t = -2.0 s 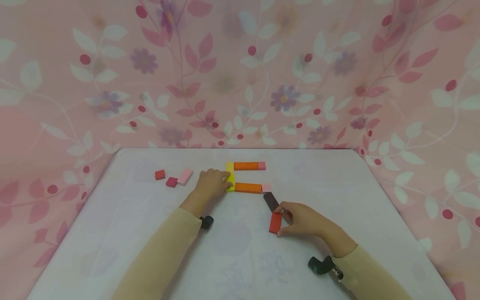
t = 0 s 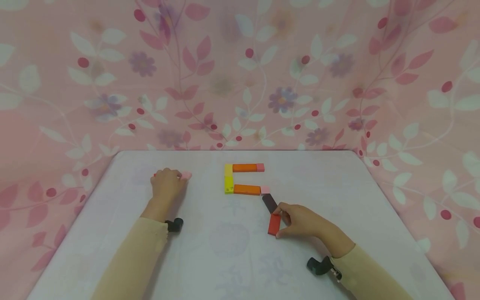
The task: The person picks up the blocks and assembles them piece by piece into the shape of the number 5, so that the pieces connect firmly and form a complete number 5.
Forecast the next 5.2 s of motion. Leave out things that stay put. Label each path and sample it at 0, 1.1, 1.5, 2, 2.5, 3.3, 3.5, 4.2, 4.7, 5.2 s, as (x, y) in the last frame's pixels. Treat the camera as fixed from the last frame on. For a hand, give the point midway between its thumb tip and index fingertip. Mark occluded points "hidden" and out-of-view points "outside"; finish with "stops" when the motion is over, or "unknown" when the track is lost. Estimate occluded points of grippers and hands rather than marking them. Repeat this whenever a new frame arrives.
light pink rectangular block: (185, 177) (199, 192) (210, 202) (221, 212) (230, 220) (246, 232) (249, 233) (254, 235) stops
left hand: (181, 177) (195, 194) (207, 203) (217, 213) (227, 221) (243, 233) (246, 234) (251, 236) stops

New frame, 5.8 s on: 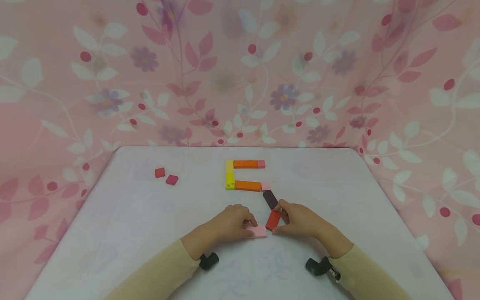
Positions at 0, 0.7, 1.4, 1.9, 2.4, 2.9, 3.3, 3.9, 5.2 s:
right hand: (272, 224) (272, 224) (272, 224) (272, 222) (273, 206) (270, 200) stops

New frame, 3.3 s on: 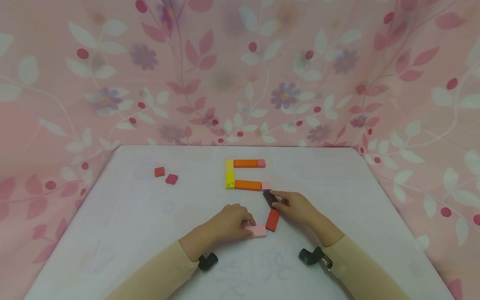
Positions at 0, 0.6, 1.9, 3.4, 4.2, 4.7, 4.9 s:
right hand: (270, 200) (271, 200) (270, 203) (269, 224) stops

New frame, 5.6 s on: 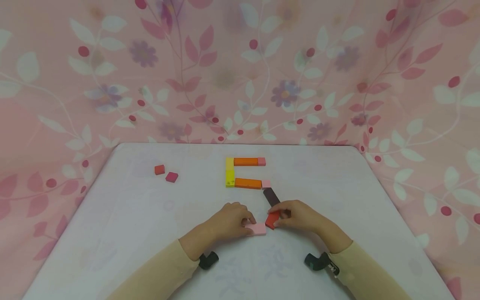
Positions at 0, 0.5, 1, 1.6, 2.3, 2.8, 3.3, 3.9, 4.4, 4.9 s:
left hand: (252, 230) (252, 230) (252, 230) (252, 230) (253, 231) (250, 223) (223, 201) (178, 172) (169, 175) (171, 176)

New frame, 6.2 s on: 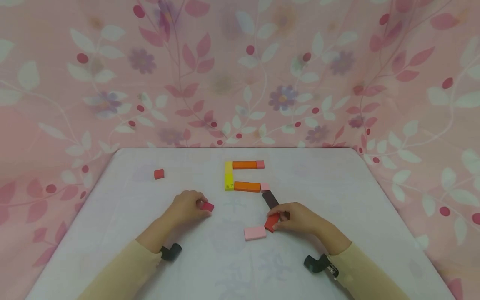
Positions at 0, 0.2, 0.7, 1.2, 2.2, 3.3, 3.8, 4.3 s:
magenta square block: (208, 207) (214, 213) (225, 223) (232, 228) (235, 232) stops
left hand: (207, 210) (213, 216) (224, 226) (231, 232) (234, 233) stops

